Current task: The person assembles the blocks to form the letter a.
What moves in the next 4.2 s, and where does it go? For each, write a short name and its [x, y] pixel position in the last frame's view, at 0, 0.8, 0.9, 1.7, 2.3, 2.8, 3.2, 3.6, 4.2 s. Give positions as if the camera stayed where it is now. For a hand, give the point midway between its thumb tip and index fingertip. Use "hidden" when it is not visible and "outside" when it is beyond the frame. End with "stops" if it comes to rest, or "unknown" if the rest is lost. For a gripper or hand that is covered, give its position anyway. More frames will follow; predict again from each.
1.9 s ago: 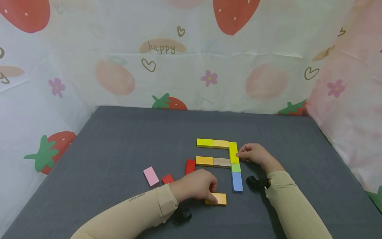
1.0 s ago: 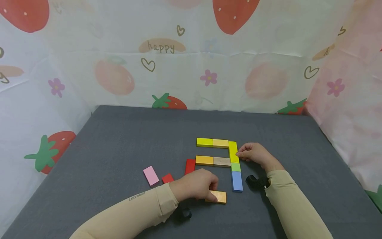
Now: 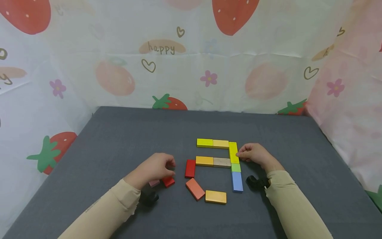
small red square block: [168, 181] [170, 180] [170, 180] [171, 181] [188, 173] [214, 178] [229, 187] [233, 193] [234, 196]
left hand: [174, 169] [171, 176] [171, 176] [172, 174] [189, 167] [211, 171] [225, 178] [229, 184] [228, 186]

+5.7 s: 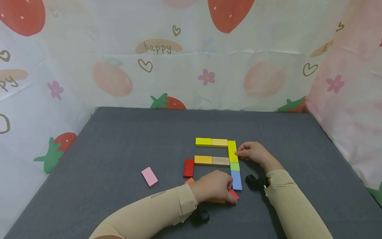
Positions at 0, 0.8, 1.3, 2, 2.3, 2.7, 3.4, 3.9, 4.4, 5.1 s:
pink rectangular block: [150, 177] [150, 177] [150, 177] [150, 177] [150, 177] [149, 178] [153, 177] [175, 165] [208, 165] [242, 188]
left hand: [227, 192] [224, 188] [207, 171] [166, 160] [155, 165] [152, 172] [156, 167] [173, 157] [202, 158] [234, 178]

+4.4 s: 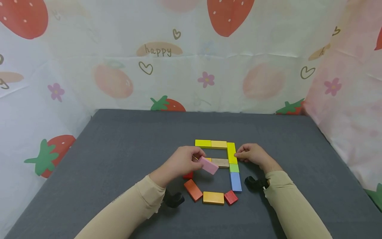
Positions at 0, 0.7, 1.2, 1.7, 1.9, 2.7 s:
pink rectangular block: [208, 165] [242, 188] [247, 196] [249, 198] [251, 201] hidden
left hand: [202, 159] [234, 179] [239, 188] [238, 189] [238, 191] unknown

